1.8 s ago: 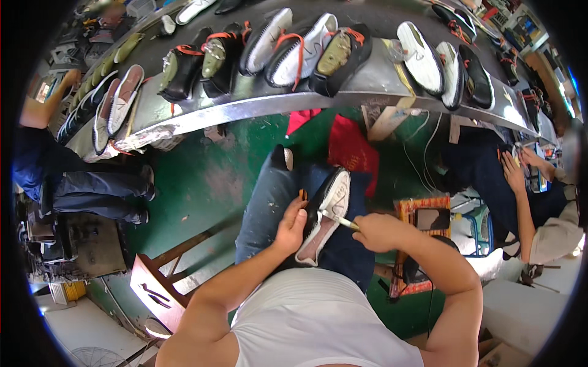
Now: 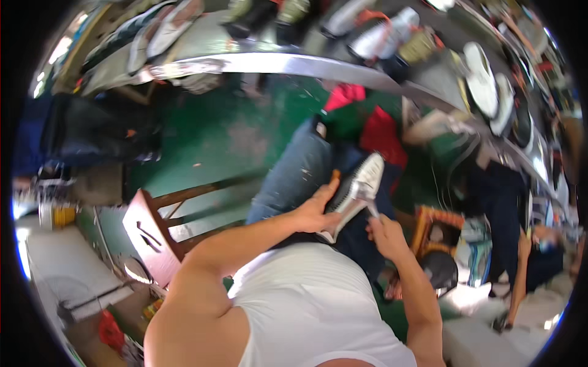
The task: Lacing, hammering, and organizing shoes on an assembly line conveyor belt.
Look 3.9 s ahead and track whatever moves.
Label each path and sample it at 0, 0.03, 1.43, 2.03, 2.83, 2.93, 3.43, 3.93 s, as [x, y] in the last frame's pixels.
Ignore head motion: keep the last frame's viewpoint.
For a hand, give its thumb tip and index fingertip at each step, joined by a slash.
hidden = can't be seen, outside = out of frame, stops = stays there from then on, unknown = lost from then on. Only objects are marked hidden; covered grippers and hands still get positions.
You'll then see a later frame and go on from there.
metal lasting pliers with yellow handles: [373, 210] [377, 204] [369, 198] [379, 201] [360, 203] [360, 207] [346, 199] [326, 182]
black shoe with white underside and orange laces: [353, 196] [350, 195] [192, 26] stops
black shoe with white underside and orange laces: [175, 26] [175, 26] [146, 41] [330, 192] [337, 189] [339, 192] [317, 197] [305, 190]
left hand: [333, 216]/[329, 180] [339, 213]/[335, 179] [138, 55]/[145, 58] [317, 201]/[301, 193] [345, 157]/[343, 133] [342, 172]/[341, 138] [318, 172]/[320, 147] [298, 161]/[304, 142]
right hand: [368, 219]/[368, 223] [377, 218]/[372, 222] [375, 201]/[363, 213] [377, 205]/[368, 209] [361, 218]/[351, 218] [360, 232]/[349, 231] [343, 220]/[345, 223] [328, 199]/[333, 191]

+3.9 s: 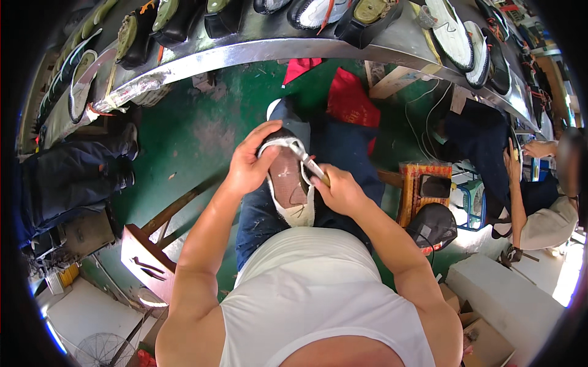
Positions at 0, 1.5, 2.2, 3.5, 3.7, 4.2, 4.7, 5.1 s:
metal lasting pliers with yellow handles: [310, 163] [355, 182] [342, 181] [378, 173] [376, 176] [348, 190] [349, 192] [353, 180]
black shoe with white underside and orange laces: [289, 179] [324, 170] [329, 164] [319, 159] [316, 173] [335, 175] [327, 175] [332, 170]
left hand: [276, 149]/[278, 127] [310, 192]/[309, 156] [303, 152]/[305, 149] [318, 179]/[314, 111] [343, 144]/[326, 107] [317, 188]/[313, 185] [323, 187]/[313, 151] [320, 181]/[329, 155]
right hand: [314, 180]/[319, 170] [363, 205]/[363, 195] [350, 205]/[355, 196] [381, 178]/[368, 185] [369, 192]/[366, 187] [360, 211]/[359, 209] [357, 208]/[357, 198] [358, 195]/[357, 189]

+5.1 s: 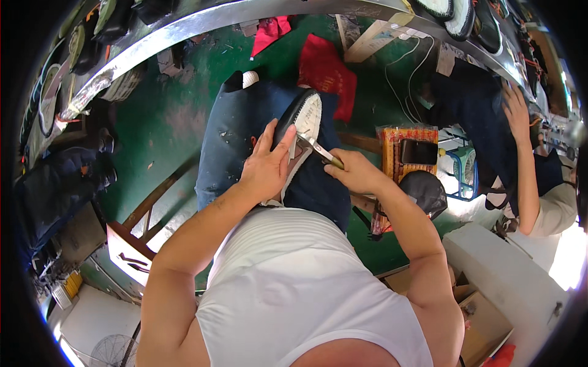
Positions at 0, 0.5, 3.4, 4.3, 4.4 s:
metal lasting pliers with yellow handles: [322, 151] [306, 120] hidden hidden hidden
black shoe with white underside and orange laces: [296, 142] [293, 141] [63, 92] stops
black orange-laced shoe on a green last: outside outside outside [286, 153] [284, 154]
left hand: [284, 156]/[290, 126] [288, 154]/[271, 125] unknown
right hand: [328, 168]/[328, 160] [315, 134]/[325, 143] outside [303, 155]/[307, 141] [300, 127]/[300, 128]

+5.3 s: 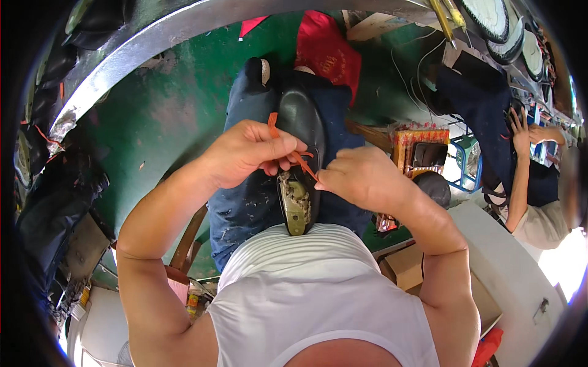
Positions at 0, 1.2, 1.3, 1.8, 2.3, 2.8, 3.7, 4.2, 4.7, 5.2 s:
black orange-laced shoe on a green last: hidden hidden hidden hidden hidden [75, 63] [285, 134] [300, 153] [303, 148] [305, 147]
left hand: [295, 145]/[301, 154] [290, 157]/[292, 169] [292, 163]/[292, 168] [290, 167]/[282, 163] unknown
right hand: [324, 188]/[329, 178] [332, 187]/[327, 180] [324, 200]/[315, 191] [307, 158]/[303, 156] [293, 192]/[322, 133] unknown

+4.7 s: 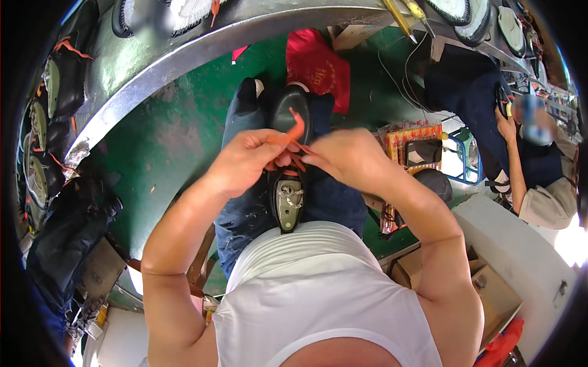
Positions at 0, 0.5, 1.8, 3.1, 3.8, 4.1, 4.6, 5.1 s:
black orange-laced shoe on a green last: [289, 161] [291, 159] [294, 163] [290, 157] hidden hidden outside outside
black shoe with white underside and orange laces: [129, 17] [129, 17] [129, 17] [129, 17] outside outside stops
left hand: [289, 146]/[296, 148] [279, 154]/[282, 144] [287, 146]/[294, 157] [265, 176]/[262, 166] [199, 8]/[152, 7] outside unknown
right hand: [310, 161]/[302, 141] [309, 145]/[299, 143] [288, 148]/[291, 136] [275, 193]/[311, 141] unknown

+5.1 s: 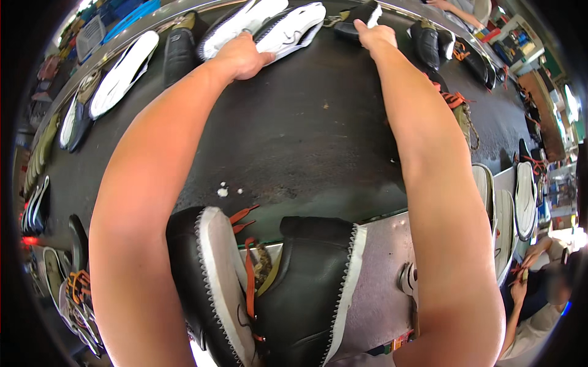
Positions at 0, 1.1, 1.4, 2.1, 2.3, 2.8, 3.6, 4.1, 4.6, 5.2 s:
black orange-laced shoe on a green last: hidden [112, 290] [106, 303] outside outside outside outside stops
black shoe with white underside, no laces: [287, 32] [179, 356] stops
black shoe on a green last, no laces: [356, 22] [470, 210] outside [121, 323] [127, 324] stops
left hand: [271, 48]/[243, 39] [123, 309]/[94, 295] [104, 310]/[109, 294] outside outside outside outside outside outside outside
right hand: [352, 22]/[382, 34] [526, 183]/[510, 167] outside [139, 329]/[135, 314] outside outside outside outside outside outside

